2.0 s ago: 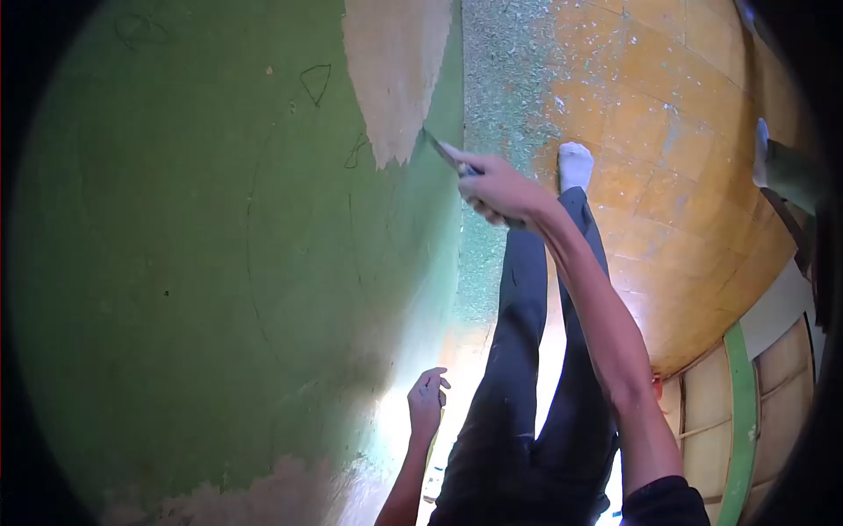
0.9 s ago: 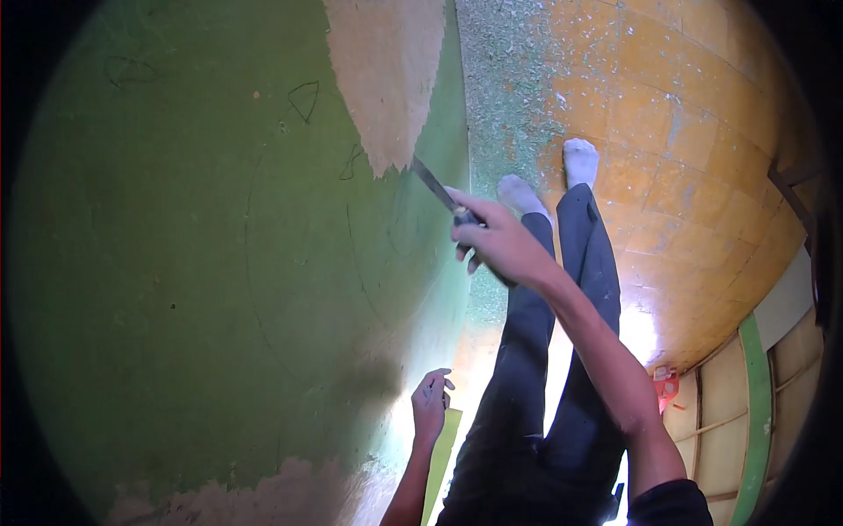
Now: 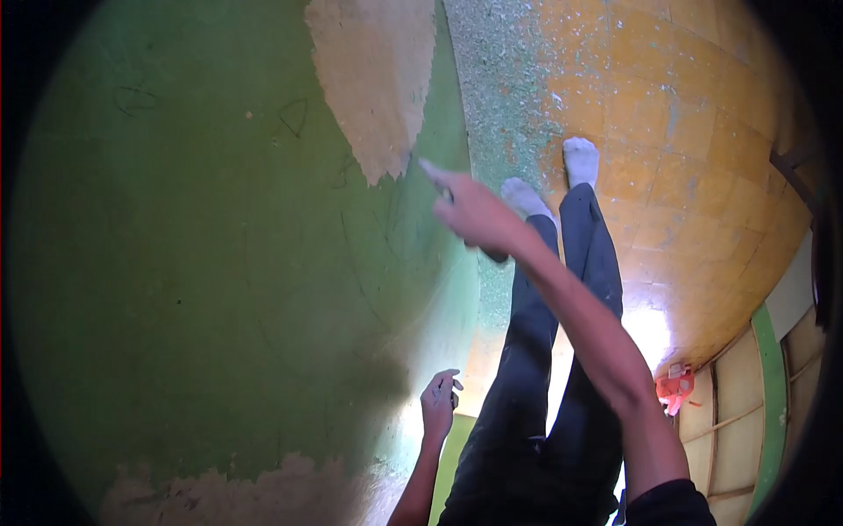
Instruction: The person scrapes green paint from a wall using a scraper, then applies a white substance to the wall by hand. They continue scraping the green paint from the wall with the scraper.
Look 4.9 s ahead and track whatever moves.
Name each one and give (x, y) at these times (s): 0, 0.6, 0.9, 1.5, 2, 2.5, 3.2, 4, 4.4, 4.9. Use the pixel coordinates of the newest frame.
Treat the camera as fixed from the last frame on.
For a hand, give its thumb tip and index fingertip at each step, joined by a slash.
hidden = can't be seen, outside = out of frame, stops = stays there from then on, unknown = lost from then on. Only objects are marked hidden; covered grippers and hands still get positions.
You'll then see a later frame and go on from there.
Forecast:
metal paint scraper with dark handle: (443, 191) (665, 257) (681, 440) hidden hidden hidden outside (377, 150) (368, 156) (375, 170)
left hand: (449, 377)/(460, 374) (448, 400)/(459, 396) (446, 407)/(454, 399) (601, 417)/(604, 399) (640, 301)/(650, 281) (740, 272)/(741, 262) (619, 42)/(578, 35) (364, 167)/(374, 184) (363, 175)/(372, 193) (369, 191)/(377, 183)
right hand: (447, 214)/(425, 168) (658, 269)/(667, 236) (679, 435)/(687, 422) unknown

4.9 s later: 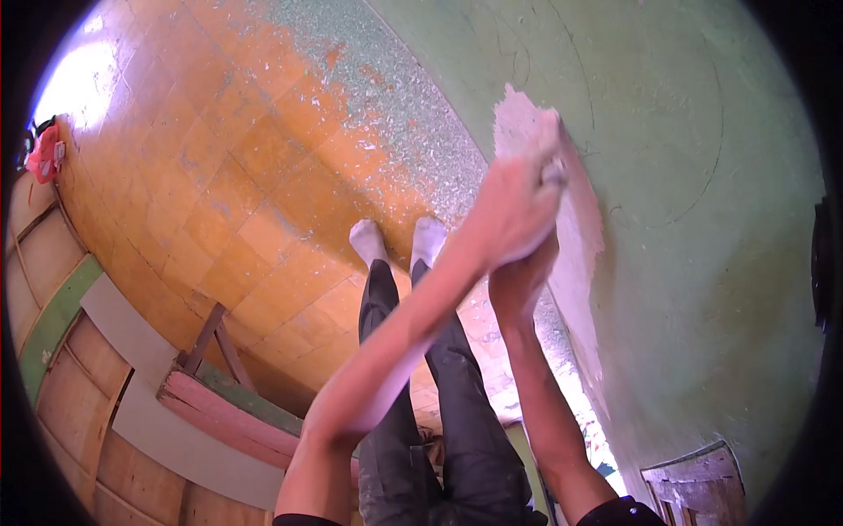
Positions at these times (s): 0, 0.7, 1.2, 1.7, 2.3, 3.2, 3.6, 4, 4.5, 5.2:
left hand: (564, 162)/(549, 138) (561, 158)/(546, 122) (556, 165)/(552, 139) (555, 157)/(549, 155) (546, 141)/(537, 148) (547, 164)/(545, 143) (539, 154)/(533, 154) (549, 170)/(544, 165) (563, 203)/(561, 148) (564, 198)/(564, 166)
right hand: (508, 208)/(529, 184) (485, 218)/(527, 201) (486, 218)/(528, 196) (490, 219)/(516, 211) (503, 208)/(510, 190) (507, 201)/(517, 189) (493, 194)/(512, 173) (509, 207)/(517, 190) (518, 233)/(529, 223) (537, 234)/(550, 201)

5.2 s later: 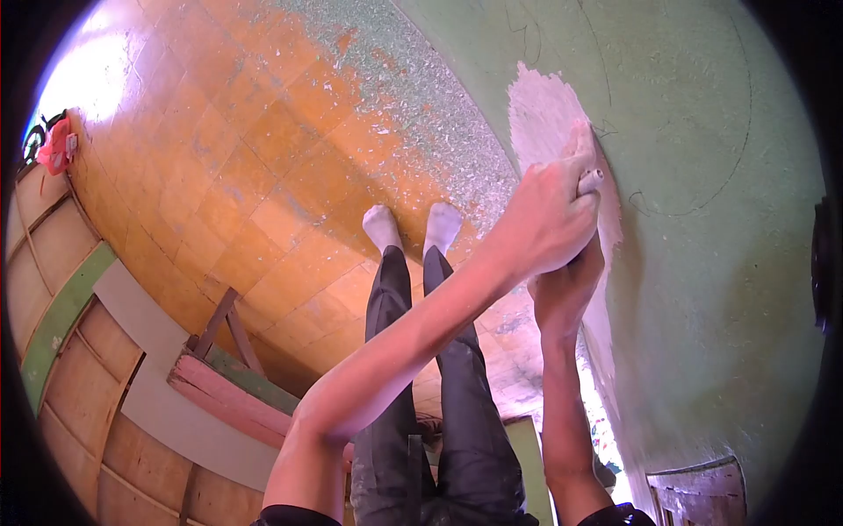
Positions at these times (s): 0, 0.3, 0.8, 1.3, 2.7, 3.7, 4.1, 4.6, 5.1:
metal paint scraper with dark handle: hidden hidden hidden hidden (543, 148) (542, 163) (539, 138) (484, 243) (493, 215)
left hand: (580, 181)/(580, 147) (577, 164)/(577, 124) (565, 143)/(554, 144) (564, 129)/(546, 140) (553, 114)/(546, 134) (548, 112)/(538, 131) (543, 94)/(536, 113) (442, 226)/(451, 219) (461, 196)/(456, 177)
right hand: (550, 219)/(565, 184) (545, 208)/(557, 175) (527, 187)/(540, 159) (516, 177)/(532, 145) (519, 177)/(536, 142) (518, 169)/(533, 138) (513, 146)/(532, 115) (488, 255)/(488, 222) (486, 231)/(494, 196)

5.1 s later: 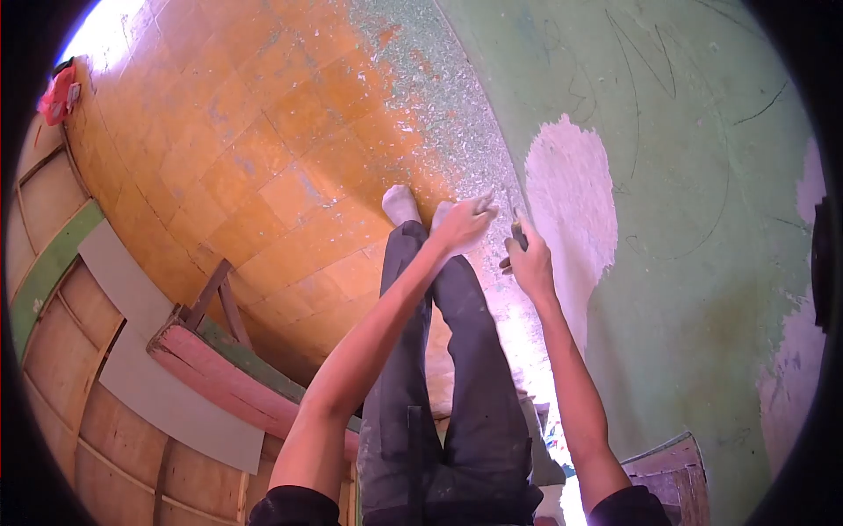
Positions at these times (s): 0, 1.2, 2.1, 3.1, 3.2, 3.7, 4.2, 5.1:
metal paint scraper with dark handle: (518, 230) (557, 156) (557, 157) hidden hidden hidden hidden (608, 181)
left hand: (494, 210)/(487, 192) (559, 153)/(554, 166) (562, 163)/(553, 139) (596, 192)/(592, 144) (592, 186)/(589, 138) (605, 211)/(601, 161) (608, 214)/(601, 166) (618, 198)/(605, 155)
right hand: (512, 242)/(519, 214) (544, 161)/(535, 150) (536, 175)/(531, 164) (546, 207)/(555, 197) (542, 202)/(553, 191) (531, 233)/(567, 217) (562, 223)/(570, 216) (573, 215)/(576, 195)

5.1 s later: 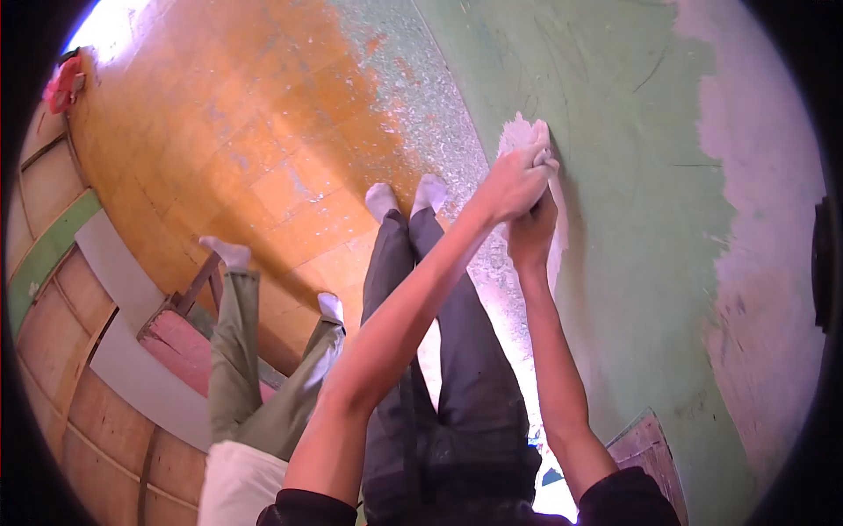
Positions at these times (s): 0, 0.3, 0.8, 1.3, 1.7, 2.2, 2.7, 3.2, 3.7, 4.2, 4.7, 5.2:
metal paint scraper with dark handle: (548, 164) hidden hidden hidden hidden hidden hidden hidden hidden hidden hidden (528, 384)
left hand: (554, 177)/(546, 143) (558, 193)/(551, 155) (561, 216)/(557, 177) (557, 208)/(553, 171) (551, 192)/(541, 188) (562, 233)/(556, 194) (567, 251)/(562, 209) (558, 241)/(557, 205) (559, 230)/(553, 193) (561, 235)/(562, 192) (359, 306)/(358, 290) (312, 383)/(314, 377)
right hand: (516, 194)/(522, 179) (521, 212)/(523, 204) (525, 229)/(529, 217) (517, 219)/(525, 205) (514, 205)/(520, 189) (533, 249)/(538, 231) (537, 265)/(539, 252) (530, 250)/(529, 239) (522, 242)/(526, 232) (518, 247)/(527, 240) (496, 412)/(503, 390) (515, 395)/(516, 389)

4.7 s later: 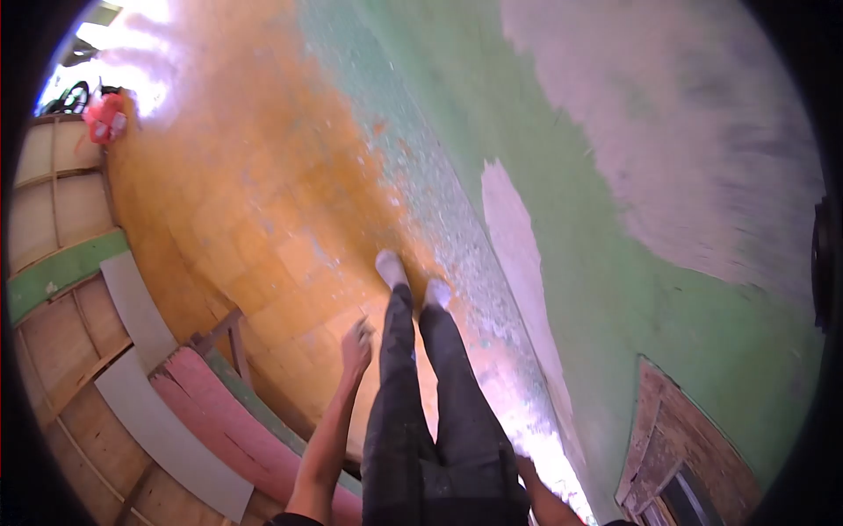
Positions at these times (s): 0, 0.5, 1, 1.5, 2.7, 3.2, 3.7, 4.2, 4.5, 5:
metal paint scraper with dark handle: hidden (535, 410) (476, 445) (445, 452) (478, 292) (498, 224) (508, 210) (504, 202) (504, 201) (513, 221)
left hand: (368, 331)/(368, 319) (321, 414)/(323, 411) (253, 414)/(255, 408) (240, 389)/(244, 386) (421, 219)/(429, 209) (463, 195)/(448, 200) (469, 180)/(458, 183) (459, 184)/(457, 181) (455, 182)/(451, 181) (458, 201)/(460, 197)
right hand: (508, 450)/(513, 428) (523, 423)/(524, 418) (470, 449)/(474, 439) (439, 448)/(434, 457) (481, 297)/(489, 286) (500, 228)/(512, 237) (509, 211)/(523, 225) (508, 212)/(523, 223) (506, 213)/(523, 225) (510, 223)/(524, 228)

